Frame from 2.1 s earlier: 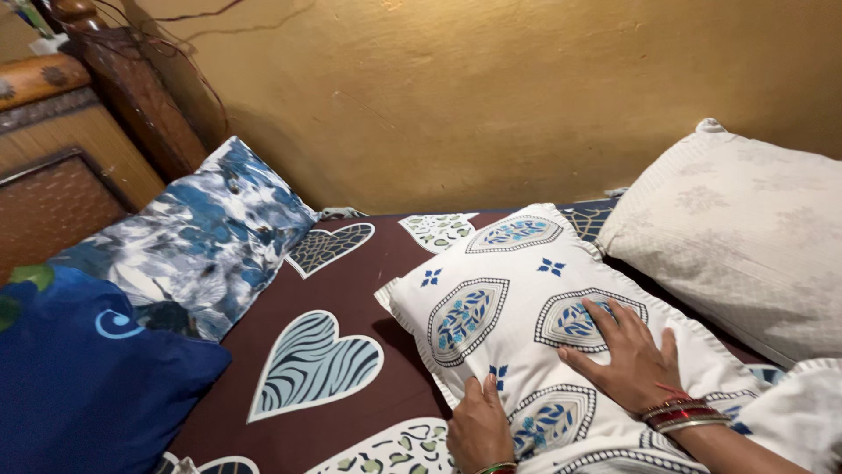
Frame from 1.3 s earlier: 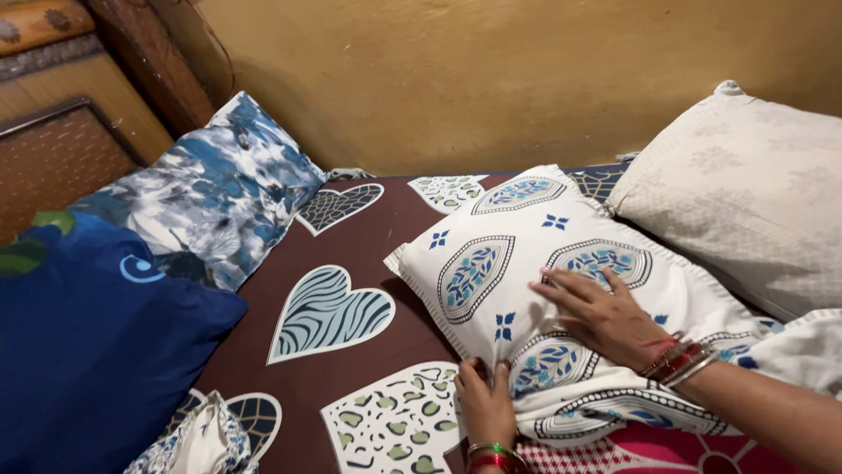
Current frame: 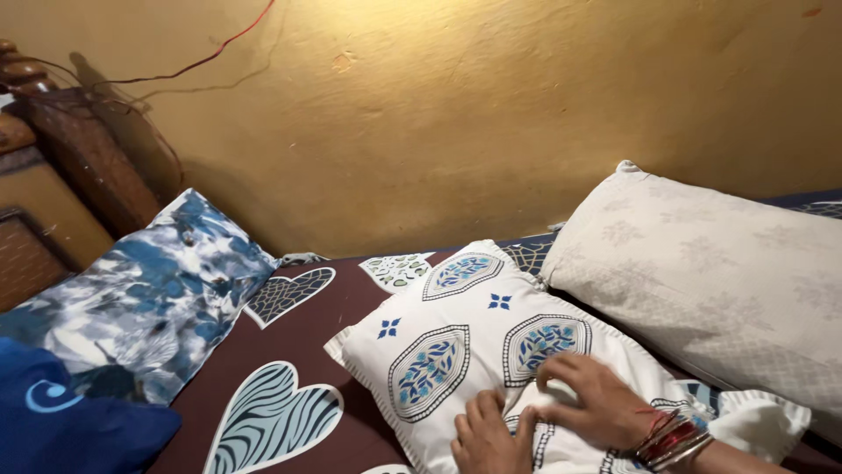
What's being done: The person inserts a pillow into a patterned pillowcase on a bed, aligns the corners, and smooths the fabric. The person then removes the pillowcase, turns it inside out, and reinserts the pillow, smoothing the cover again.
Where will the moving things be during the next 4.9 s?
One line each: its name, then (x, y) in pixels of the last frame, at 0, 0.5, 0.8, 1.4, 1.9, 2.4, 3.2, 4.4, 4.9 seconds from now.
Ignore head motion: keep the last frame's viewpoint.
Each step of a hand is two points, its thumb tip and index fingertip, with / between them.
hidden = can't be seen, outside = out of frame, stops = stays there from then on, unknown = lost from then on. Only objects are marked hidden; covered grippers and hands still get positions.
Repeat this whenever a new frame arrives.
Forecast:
white pillowcase with blue leaf motifs: (507, 362) (508, 346) (511, 345) (525, 381) (525, 380) (522, 380) (540, 385) (524, 363) (538, 375)
left hand: (535, 408)/(499, 392) (529, 396)/(498, 392) (522, 387)/(503, 375) (559, 352)/(548, 341) (579, 364)/(559, 361) (585, 382)/(567, 361) (485, 387)/(402, 384) outside/(503, 426) outside/(544, 443)
right hand: (547, 403)/(542, 377) (631, 374)/(630, 361) (633, 385)/(623, 373) (632, 396)/(620, 355) (635, 398)/(625, 355) (632, 399)/(619, 342) (621, 405)/(619, 348) (632, 453)/(604, 408) outside/(648, 460)

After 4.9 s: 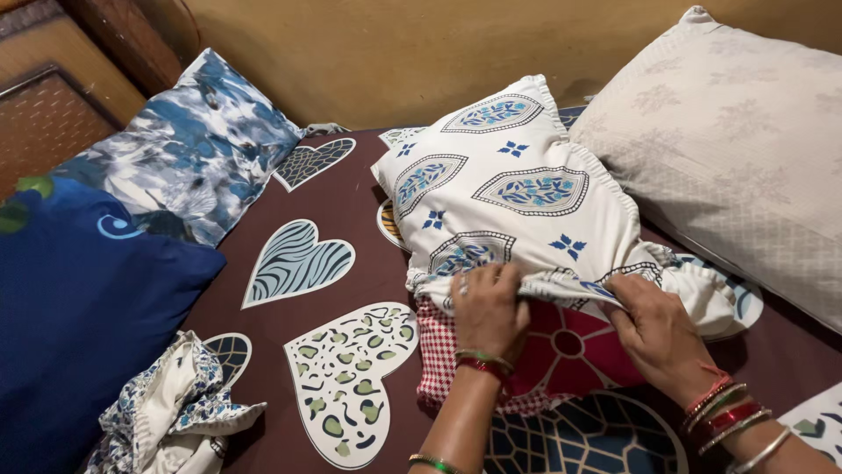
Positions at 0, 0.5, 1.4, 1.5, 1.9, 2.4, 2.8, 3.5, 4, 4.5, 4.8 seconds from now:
white pillowcase with blue leaf motifs: (520, 217) (513, 211) (501, 203) (497, 201) (496, 214) (502, 205) (505, 206) (517, 198) (526, 194) (519, 209) (503, 203)
red checked pillow with flower print: (553, 353) (542, 340) (541, 317) (544, 319) (537, 328) (585, 295) (609, 288) (664, 268) hidden hidden hidden
left hand: (523, 301)/(517, 274) (459, 317)/(447, 275) (432, 282)/(433, 263) (432, 274)/(434, 255) (414, 321)/(417, 299) (513, 349)/(504, 295) (557, 256)/(551, 243) (656, 229)/(644, 228) (626, 246)/(623, 234) (440, 220)/(413, 233) (417, 204)/(396, 207)
right hand: (612, 311)/(607, 290) (589, 337)/(562, 258) (624, 310)/(614, 218) (621, 307)/(626, 220) (630, 297)/(619, 218) (683, 269)/(702, 256) (683, 262)/(681, 256) (738, 225)/(696, 256) (700, 220)/(670, 222) (637, 246)/(662, 246) (635, 240)/(647, 229)

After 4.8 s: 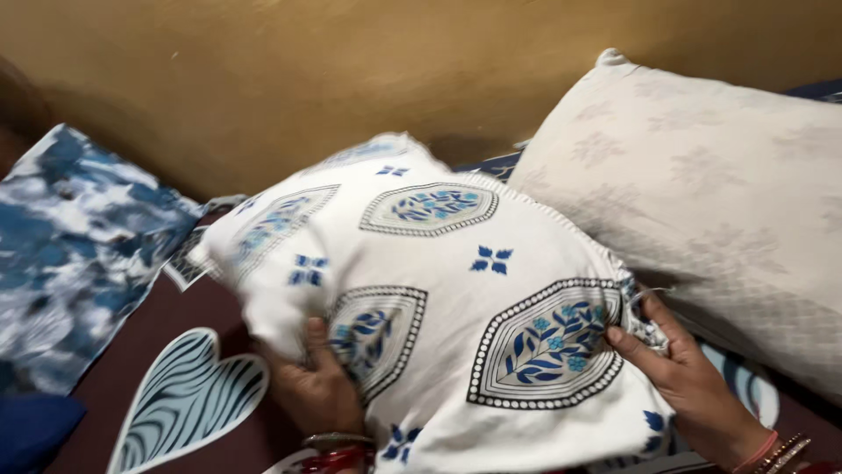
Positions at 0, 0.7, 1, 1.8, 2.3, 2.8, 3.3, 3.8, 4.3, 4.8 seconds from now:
white pillowcase with blue leaf motifs: (441, 303) (443, 301) (423, 339) (398, 372) (371, 396) (382, 399) (414, 415) (424, 385) stops
red checked pillow with flower print: hidden (514, 451) outside outside outside outside outside hidden hidden hidden
left hand: (317, 327)/(291, 329) outside/(359, 462) outside outside outside outside outside outside outside outside
right hand: (618, 334)/(624, 310) (673, 378)/(665, 356) outside/(506, 399) outside outside outside/(474, 471) outside outside outside outside

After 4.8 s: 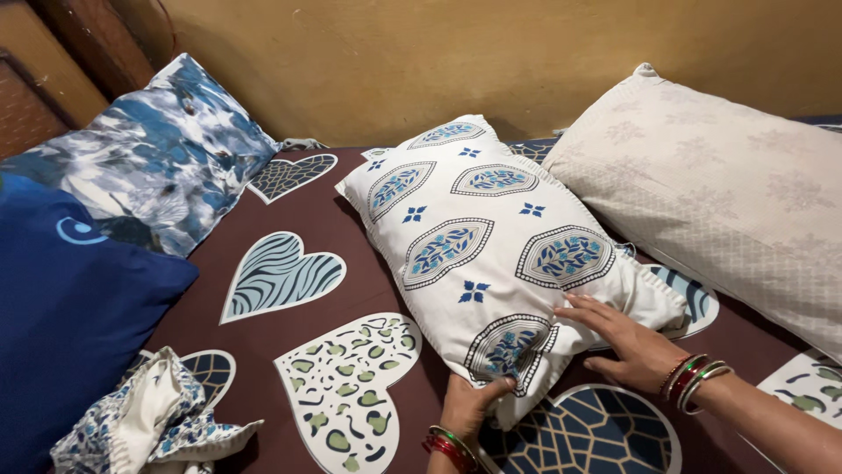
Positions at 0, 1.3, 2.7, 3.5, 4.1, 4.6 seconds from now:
white pillowcase with blue leaf motifs: (493, 250) (497, 247) (496, 258) (504, 246) (525, 253) (523, 255)
left hand: (512, 380)/(494, 355) (471, 358)/(463, 339) (435, 356)/(416, 341) (482, 349)/(486, 345) (497, 353)/(500, 358) (528, 345)/(522, 345)
right hand: (590, 366)/(549, 308) (600, 323)/(583, 296) (627, 294)/(637, 276) (598, 310)/(588, 293) (581, 308)/(569, 305) (559, 333)/(544, 321)

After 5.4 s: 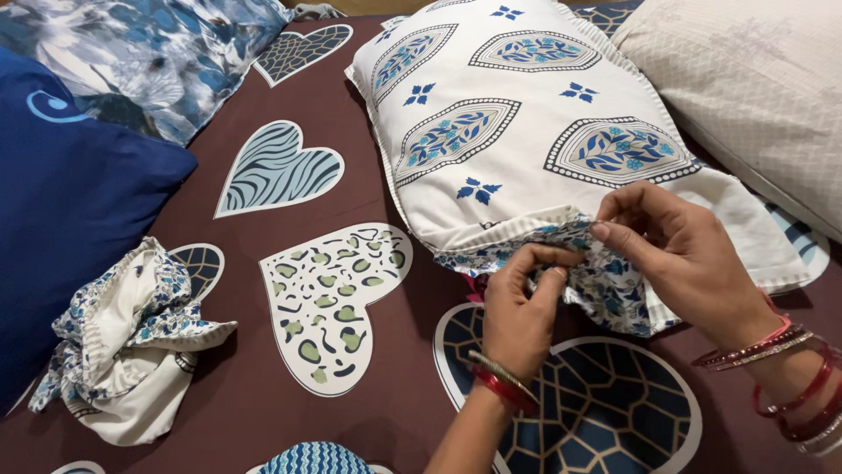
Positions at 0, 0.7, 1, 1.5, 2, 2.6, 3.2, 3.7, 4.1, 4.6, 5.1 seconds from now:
white pillowcase with blue leaf motifs: (546, 151) (553, 142) (555, 135) (551, 136) (539, 149) (548, 173) (542, 174) (550, 169) (552, 184) (548, 185) (545, 175)
left hand: (562, 269)/(579, 260) (568, 277)/(572, 253) (575, 245)/(546, 192) (594, 254)/(571, 227) (589, 304)/(575, 280) (538, 222)/(516, 191) (454, 296)/(420, 270) (443, 216)/(402, 215) (446, 243)/(426, 233) (562, 178)/(512, 133) (553, 168)/(494, 129)
right hand: (602, 231)/(598, 226) (626, 234)/(602, 201) (615, 231)/(593, 220) (621, 288)/(602, 263) (785, 189)/(768, 173) (712, 213)/(719, 180) (743, 210)/(746, 216) (753, 181)/(743, 195) (770, 189)/(761, 201) (655, 224)/(689, 163) (555, 140)/(595, 87)

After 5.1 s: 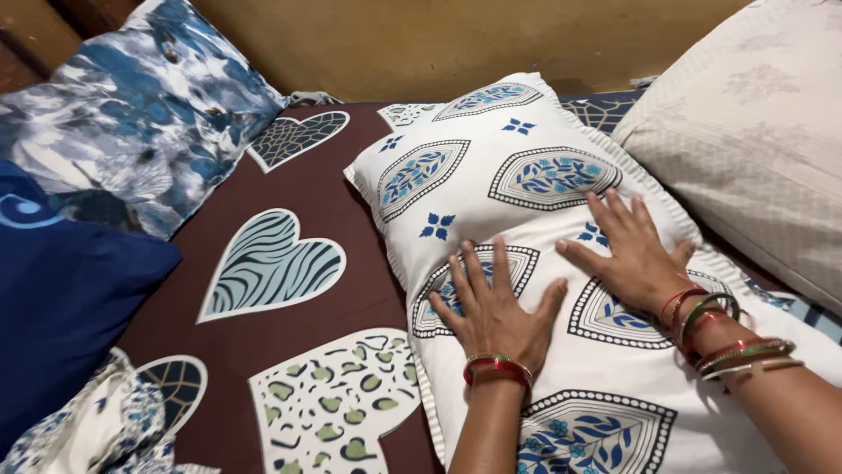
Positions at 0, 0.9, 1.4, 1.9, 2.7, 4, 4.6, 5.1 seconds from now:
white pillowcase with blue leaf motifs: (553, 290) (535, 243) (520, 202) (518, 182) (501, 198) (539, 253) (536, 261) (565, 300)
left hand: (563, 288)/(496, 242) (511, 187)/(462, 155) (472, 187)/(419, 162) (468, 151)/(431, 132) (437, 141)/(394, 138) (453, 143)/(434, 129) (463, 207)/(413, 197) (440, 287)/(415, 294)
right hand: (559, 254)/(593, 197) (542, 192)/(579, 146) (506, 184)/(552, 139) (523, 195)/(563, 145) (467, 137)/(497, 101) (487, 148)/(492, 124) (530, 201)/(553, 161) (635, 283)/(666, 226)

